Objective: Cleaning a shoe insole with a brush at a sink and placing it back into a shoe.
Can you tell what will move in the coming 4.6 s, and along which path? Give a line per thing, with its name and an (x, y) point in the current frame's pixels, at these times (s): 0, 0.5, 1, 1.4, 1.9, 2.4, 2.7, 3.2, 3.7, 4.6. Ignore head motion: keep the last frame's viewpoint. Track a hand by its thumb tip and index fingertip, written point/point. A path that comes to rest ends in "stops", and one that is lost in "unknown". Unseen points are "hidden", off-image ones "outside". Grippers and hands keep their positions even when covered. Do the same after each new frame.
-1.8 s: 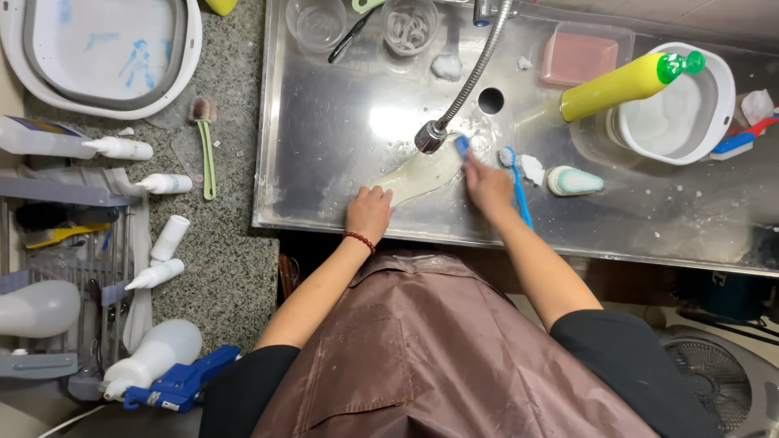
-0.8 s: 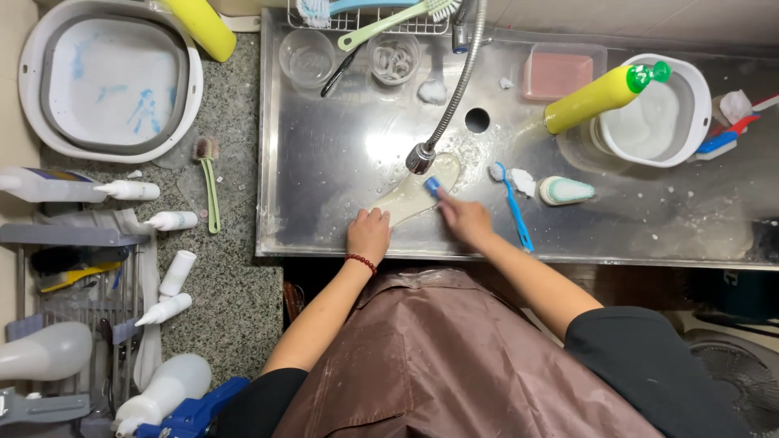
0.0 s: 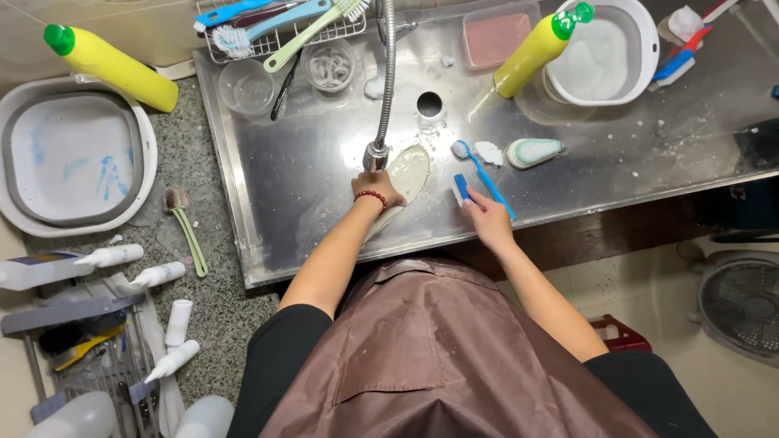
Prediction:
green and cream shoe insole: (399, 185) (364, 178) (374, 179) (371, 185) (378, 192) (375, 196) (375, 198) (379, 192) (368, 203) (381, 193)
red-handled brush with blue head: (465, 195) (448, 195) (380, 203) (416, 163) (422, 159) (393, 178) (404, 165) (362, 194) (367, 181) (404, 168)
left hand: (406, 205)/(382, 182) (353, 187)/(354, 185) (363, 221)/(360, 194) (366, 225)/(360, 200) (370, 235)/(365, 210) (373, 235)/(367, 211) (375, 236)/(368, 213) (370, 226)/(369, 216) (383, 233)/(369, 220) (385, 230)/(374, 213)
right hand: (465, 205)/(467, 191) (447, 204)/(451, 188) (390, 215)/(379, 195) (409, 180)/(407, 164) (418, 169)/(419, 150) (390, 191)/(384, 175) (397, 181)/(393, 168) (377, 192)/(374, 183) (380, 187)/(371, 179) (412, 179)/(407, 164)

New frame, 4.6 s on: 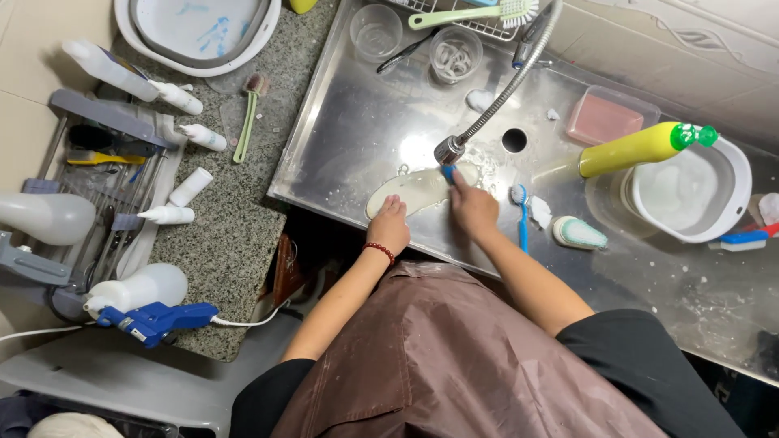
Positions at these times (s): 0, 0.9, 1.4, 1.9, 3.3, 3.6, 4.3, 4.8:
green and cream shoe insole: (419, 190) (420, 182) (414, 180) (401, 183) (392, 192) (394, 190) (386, 190) (383, 171)
red-handled brush with blue head: (452, 178) (450, 175) (416, 195) (436, 193) (449, 175) (449, 184) (413, 185) (422, 219)
left hand: (404, 225)/(402, 204) (400, 221)/(397, 199) (386, 209)/(392, 197) (368, 211)/(381, 196) (401, 209)/(418, 197) (403, 208)/(418, 197) (405, 205)/(409, 202) (398, 204)/(384, 169)
right hand: (454, 192)/(456, 176) (438, 192)/(438, 176) (424, 199)/(433, 184) (422, 195)/(444, 189) (449, 183)/(453, 175) (445, 194)/(449, 183) (422, 193)/(423, 181) (423, 228)/(423, 215)

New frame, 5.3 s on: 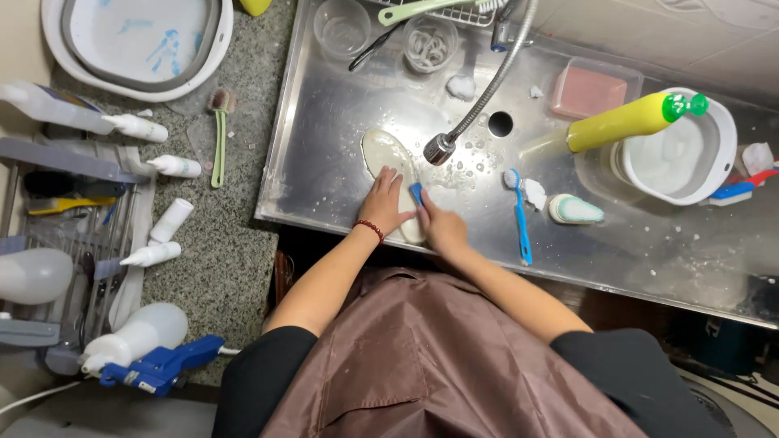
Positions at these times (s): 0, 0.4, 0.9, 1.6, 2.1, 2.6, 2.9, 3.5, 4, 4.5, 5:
green and cream shoe insole: (394, 178) (401, 181) (402, 192) (400, 181) (404, 188) (402, 183) (406, 184) (426, 186) (421, 184) (409, 184) (422, 181)
red-handled brush with blue head: (419, 200) (412, 199) (405, 180) (417, 201) (413, 160) (432, 203) (428, 170) (457, 154) (447, 170) (436, 171) (395, 197)
left hand: (412, 219)/(398, 178) (415, 222)/(388, 170) (419, 222)/(385, 167) (412, 220)/(386, 162) (419, 224)/(391, 166) (420, 219)/(388, 162) (420, 220)/(392, 163) (402, 218)/(425, 198) (399, 215)/(423, 197) (386, 217)/(386, 190) (392, 215)/(381, 198)
right hand: (419, 210)/(420, 191) (416, 209)/(413, 193) (407, 186)/(405, 170) (420, 210)/(417, 192) (415, 176)/(416, 160) (432, 213)/(434, 196) (427, 185)/(429, 170) (449, 173)/(450, 154) (440, 189)/(439, 169) (420, 182)/(418, 164) (405, 205)/(402, 185)

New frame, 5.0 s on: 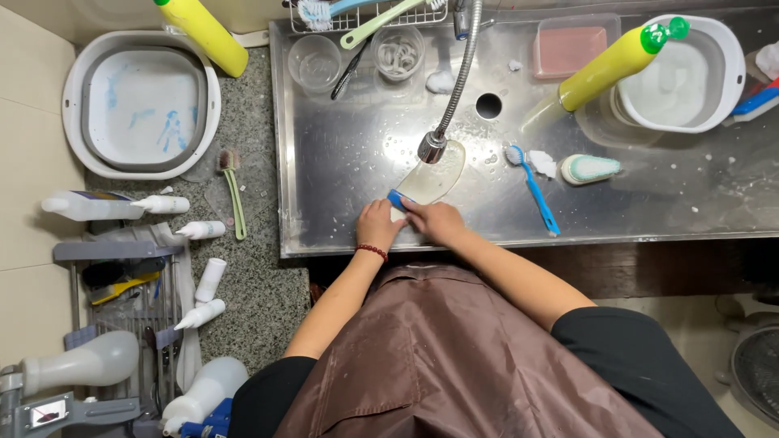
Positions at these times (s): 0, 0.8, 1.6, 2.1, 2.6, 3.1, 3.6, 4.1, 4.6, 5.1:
green and cream shoe insole: (425, 183) (419, 184) (410, 182) (423, 175) (419, 167) (410, 172) (441, 198) (450, 198) (451, 199) (402, 174)
red-handled brush with blue head: (403, 204) (444, 172) (473, 164) stops
left hand: (404, 221)/(390, 209) (393, 228)/(386, 202) (375, 208)/(379, 201) (388, 202)/(399, 197) (413, 213)/(410, 189) (408, 174)/(414, 181) (412, 171)/(406, 172) (412, 175)/(411, 173) (416, 163)/(414, 168) (356, 148)/(368, 152)
right hand: (414, 209)/(406, 191) (441, 180)/(441, 165) (471, 133)/(486, 113) (454, 51)/(460, 31) (423, 179)/(448, 164) (419, 212)/(420, 194) (473, 225)/(468, 210) (484, 212)/(481, 199) (486, 216)/(483, 201) (453, 187)/(448, 175)

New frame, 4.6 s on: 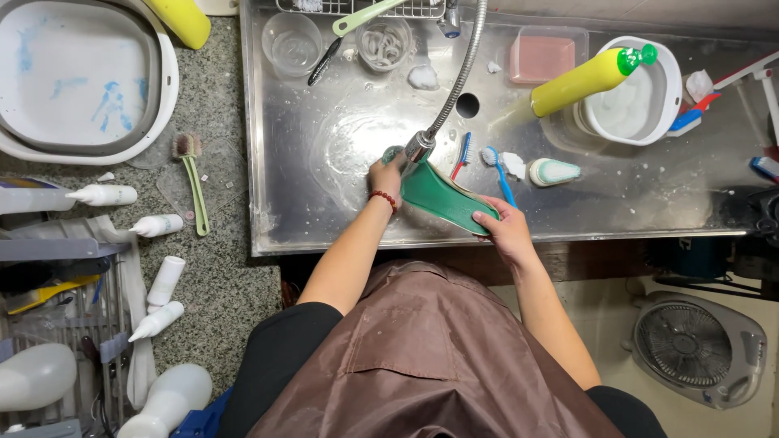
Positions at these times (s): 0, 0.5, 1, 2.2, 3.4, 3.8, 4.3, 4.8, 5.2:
green and cream shoe insole: (438, 193) (390, 163) (370, 150) (381, 138) (398, 152) (399, 168) (399, 171) (394, 190) (404, 203)
left hand: (403, 152)/(400, 158) (343, 133)/(355, 137) (381, 158)/(374, 153) (391, 159)/(387, 166) (399, 156)/(397, 165) (392, 160)/(393, 168) (391, 166)/(389, 163) (388, 163)/(388, 174) (398, 157)/(393, 172)
right hand: (475, 215)/(472, 199) (441, 181)/(436, 168) (410, 179)/(405, 172) (400, 183)/(398, 180) (401, 180)/(399, 176) (400, 178)/(398, 172) (398, 167)/(395, 159) stops

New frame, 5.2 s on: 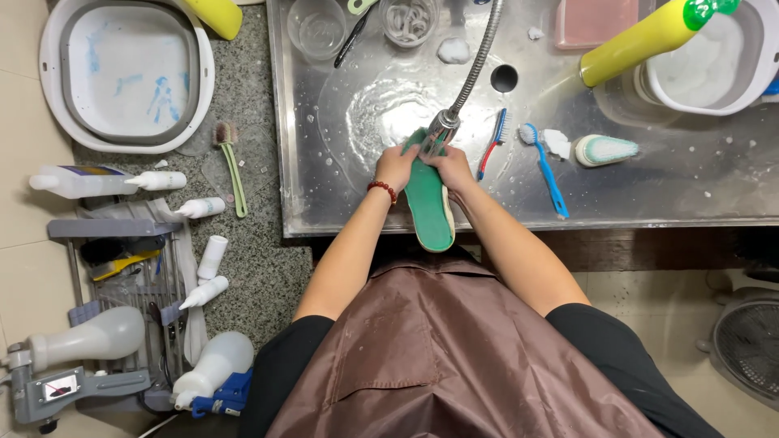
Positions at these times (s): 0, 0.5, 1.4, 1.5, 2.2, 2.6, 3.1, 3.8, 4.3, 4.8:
green and cream shoe insole: (427, 192) (435, 201) (411, 149) (405, 144) (379, 152) (458, 145) (452, 147) (391, 148) (455, 146) (441, 147)
left hand: (420, 145)/(416, 160) (418, 135)/(419, 144) (361, 109)/(371, 114) (351, 113)/(361, 115) (319, 146)/(325, 144) (396, 140)/(399, 126) (391, 132)/(399, 123) (329, 144)/(333, 129) (398, 151)/(405, 148) (383, 126)/(385, 121)
right hand: (423, 157)/(421, 151) (431, 145)/(426, 143) (432, 168)/(434, 177) (442, 154)/(441, 166) (444, 149)/(438, 142) (512, 154)/(520, 127) (515, 152)/(519, 133) (448, 137)/(440, 138) (525, 114)/(519, 116) (510, 149)/(502, 145)

